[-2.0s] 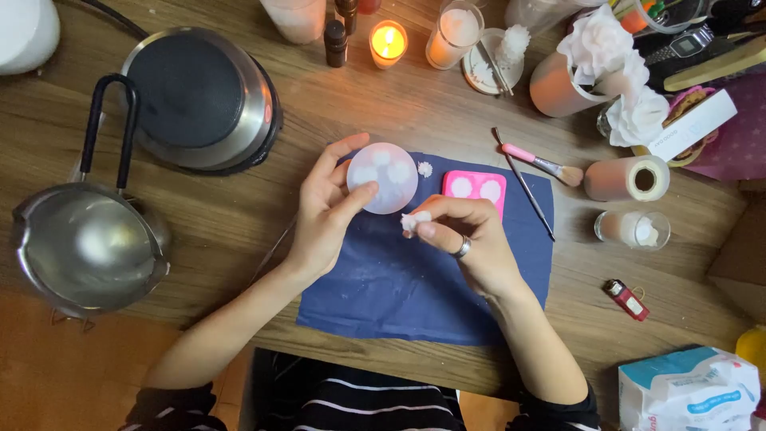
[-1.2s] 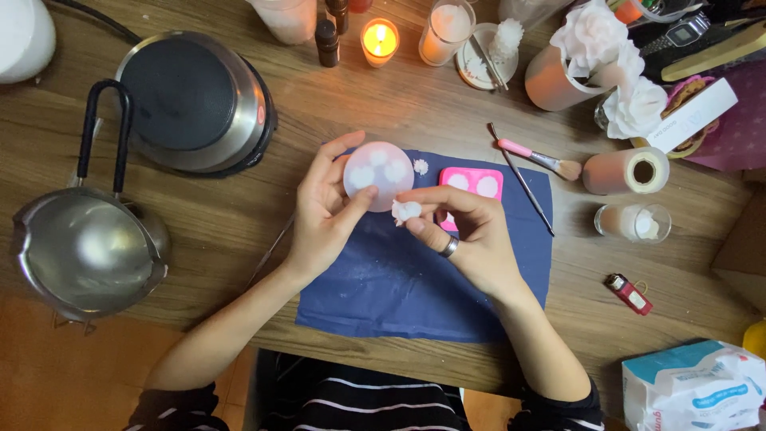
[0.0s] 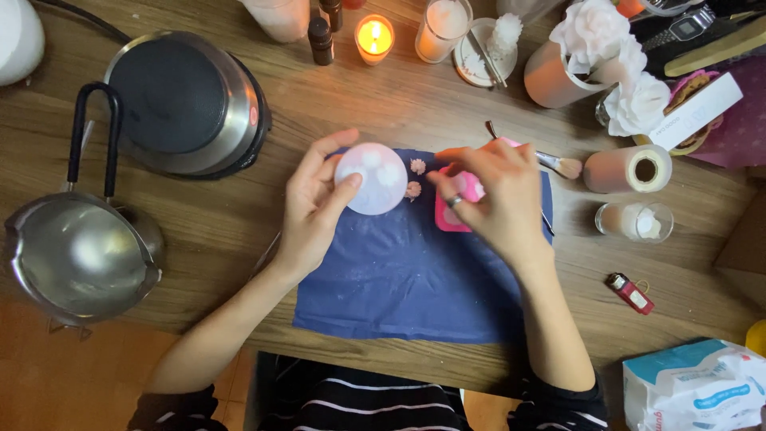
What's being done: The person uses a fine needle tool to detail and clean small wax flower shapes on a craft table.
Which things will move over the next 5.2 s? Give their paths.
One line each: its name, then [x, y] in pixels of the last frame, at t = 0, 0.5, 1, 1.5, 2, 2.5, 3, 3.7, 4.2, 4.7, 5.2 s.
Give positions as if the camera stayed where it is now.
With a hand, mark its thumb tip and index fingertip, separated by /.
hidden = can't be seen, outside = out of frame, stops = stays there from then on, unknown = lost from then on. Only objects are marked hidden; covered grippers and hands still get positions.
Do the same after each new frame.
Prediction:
round translucent silicone mold: [370, 178] [375, 185] [387, 194] [387, 202] [385, 191] [387, 208] [394, 200] [404, 207] [400, 208] [399, 210] [393, 203]
left hand: [355, 176]/[352, 135] [377, 195]/[363, 144] [391, 218]/[378, 146] [392, 214]/[385, 161] [388, 208]/[381, 171] [387, 206]/[384, 172] [391, 209]/[391, 170] [397, 218]/[401, 191] [387, 202]/[394, 200] [387, 198]/[393, 201] [381, 190]/[389, 195]
right hand: [435, 175]/[438, 161] [476, 154]/[482, 152] [434, 182]/[434, 190] [419, 207]/[412, 204] [411, 216]/[411, 208] [414, 212]/[411, 215] [413, 205]/[413, 197] [404, 198]/[409, 200] [403, 201]/[409, 205] [401, 203]/[406, 207] [505, 191]/[526, 189]

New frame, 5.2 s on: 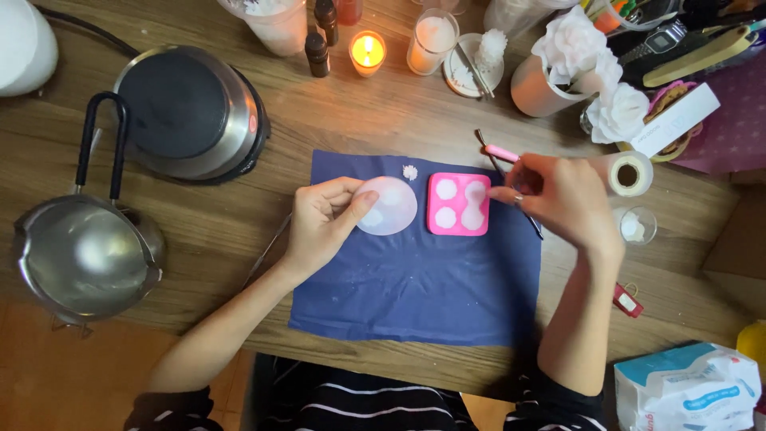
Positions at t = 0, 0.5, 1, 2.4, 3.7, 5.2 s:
round translucent silicone mold: [384, 205] [387, 205] [389, 201] [387, 199] [394, 183] [395, 186]
left hand: [373, 192]/[380, 197] [384, 205]/[387, 196] [384, 210]/[385, 189] [386, 214]/[382, 190] [384, 210]/[385, 198] [386, 204]/[389, 197]
right hand: [492, 194]/[513, 192] [486, 170]/[496, 185] [468, 190]/[467, 188] [405, 205]/[407, 196] [398, 206]/[395, 186] [390, 203]/[393, 179]

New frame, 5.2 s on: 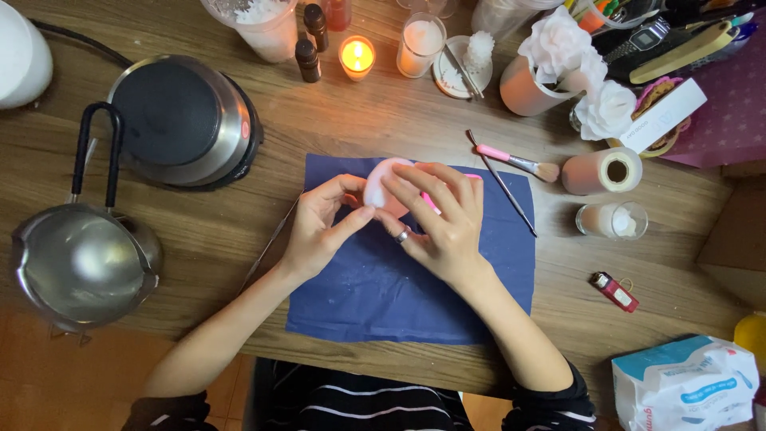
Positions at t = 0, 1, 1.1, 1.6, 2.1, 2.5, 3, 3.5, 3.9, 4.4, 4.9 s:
round translucent silicone mold: [387, 187] [390, 192] [390, 192] [390, 188] [389, 187] [388, 183] [393, 183] [390, 190] [387, 190] [394, 208] [397, 213]
joined pair of white wax flowers: [375, 196] [384, 201] [384, 201] [386, 197] [389, 194] [388, 192] [381, 196] [375, 200] [371, 202] [375, 215] [378, 217]
left hand: [378, 205]/[381, 198] [375, 207]/[384, 205] [374, 205]/[382, 205] [372, 204]/[382, 201] [375, 206]/[382, 199] [377, 208]/[382, 197] [384, 213]/[388, 200] [363, 198]/[374, 186] [353, 193]/[367, 187] [360, 195]/[382, 193] [365, 201]/[363, 189]
right hand: [382, 204]/[384, 180] [383, 210]/[384, 183] [382, 209]/[385, 183] [381, 205]/[386, 178] [383, 207]/[389, 177] [387, 201]/[390, 176] [407, 202]/[388, 183] [402, 219]/[373, 193] [399, 204]/[434, 149] [398, 215]/[408, 158] [397, 218]/[412, 163]

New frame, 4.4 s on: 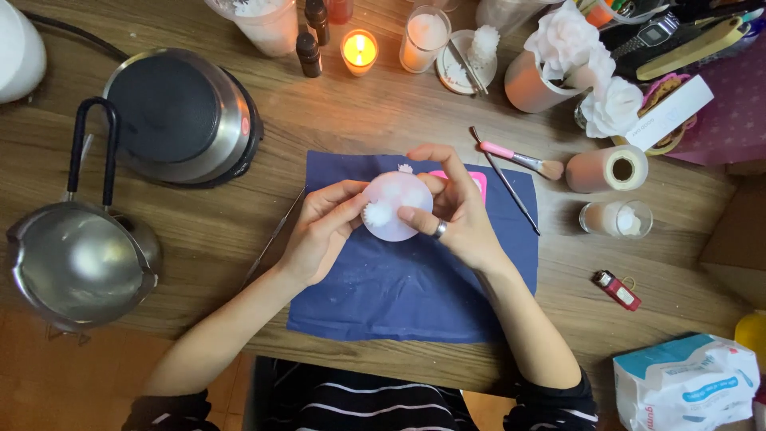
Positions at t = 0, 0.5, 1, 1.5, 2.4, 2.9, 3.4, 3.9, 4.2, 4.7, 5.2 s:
round translucent silicone mold: [396, 206] [400, 211] [399, 212] [401, 212] [398, 215] [400, 213] [398, 217] [403, 213] [403, 213] [402, 218] [416, 222]
joined pair of white wax flowers: [377, 213] [380, 216] [378, 216] [379, 218] [376, 214] [378, 210] [371, 205] [378, 203] [378, 201] [369, 192] [359, 182]
left hand: [361, 193]/[384, 191] [367, 199]/[364, 187] [371, 204]/[387, 198] [372, 206]/[384, 194] [372, 206]/[390, 189] [371, 212]/[387, 184] [379, 210]/[389, 190] [377, 206]/[388, 183] [375, 204]/[382, 196] [369, 191]/[379, 191] [353, 184]/[367, 175]
right hand: [401, 213]/[410, 155] [400, 216]/[414, 161] [398, 215]/[414, 165] [400, 215]/[418, 170] [397, 219]/[411, 167] [400, 216]/[414, 164] [395, 218]/[410, 165] [400, 212]/[411, 160] [402, 212]/[407, 161] [401, 219]/[402, 167] [408, 213]/[402, 169]

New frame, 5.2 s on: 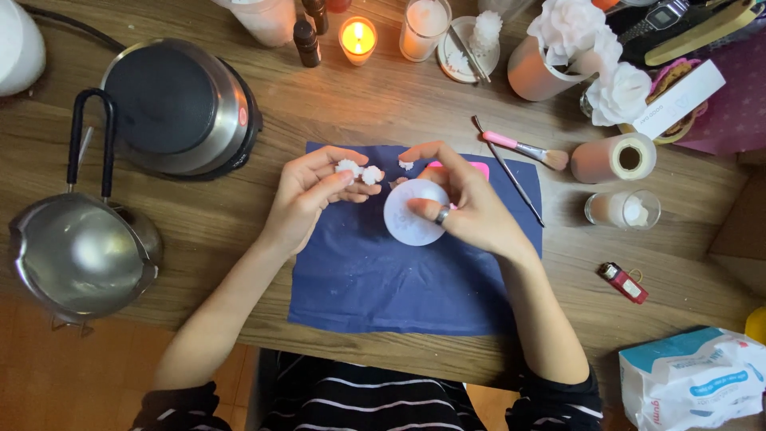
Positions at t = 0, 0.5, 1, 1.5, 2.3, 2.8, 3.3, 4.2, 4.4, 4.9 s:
round translucent silicone mold: [416, 212] [442, 187] [449, 183] [456, 182] [383, 196] [384, 200] [388, 202] [376, 169] stops
left hand: [352, 173]/[366, 165] [366, 187]/[383, 162] [366, 189]/[381, 170] [358, 187]/[374, 156] [371, 191]/[383, 178] [376, 197]/[381, 200] [368, 189]/[377, 207] [347, 172]/[361, 168] [352, 180]/[366, 175] [359, 180]/[368, 189]
right hand: [408, 203]/[401, 158] [443, 186]/[445, 136] [451, 179]/[453, 132] [458, 174]/[461, 126] [411, 197]/[401, 157] [407, 191]/[406, 153] [414, 182]/[418, 151] [383, 195]/[395, 183] [378, 192]/[390, 166] [374, 198]/[381, 168]

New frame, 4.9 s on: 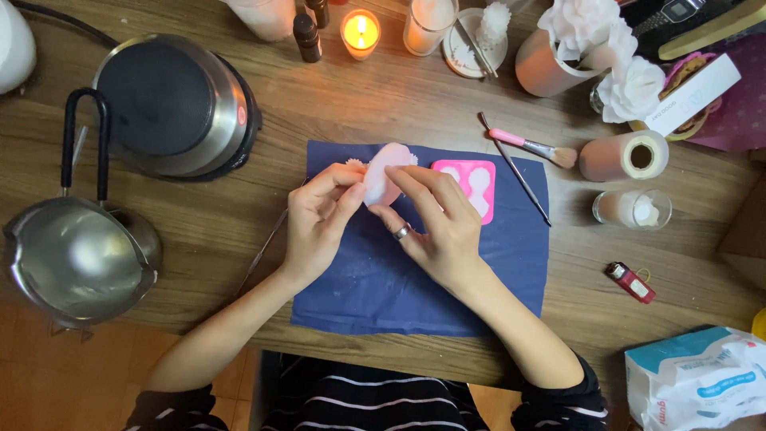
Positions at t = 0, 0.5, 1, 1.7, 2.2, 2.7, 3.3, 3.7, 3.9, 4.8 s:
round translucent silicone mold: [387, 175] [379, 174] [378, 176] [375, 176] [362, 165] [361, 261] [401, 272] [400, 265] stops
white wax daisy: [375, 186] [383, 187] [388, 190] [395, 191] [426, 169] [416, 189] [421, 192] [399, 196] [390, 212] [392, 195]
left hand: [364, 183]/[374, 192] [362, 179]/[376, 189] [366, 189]/[349, 158] [364, 194]/[343, 163] [327, 165]/[320, 143] [372, 232]/[395, 233] [395, 272]/[421, 251] [369, 186]/[395, 179] [358, 169]/[402, 182] [390, 198]/[405, 176]
right hand: [379, 201]/[387, 171] [377, 205]/[386, 167] [380, 207]/[394, 159] [382, 206]/[390, 172] [431, 181]/[420, 141] [453, 191]/[418, 142] [450, 186]/[419, 140] [417, 189]/[395, 151] [392, 199]/[374, 165] [392, 202]/[382, 163]

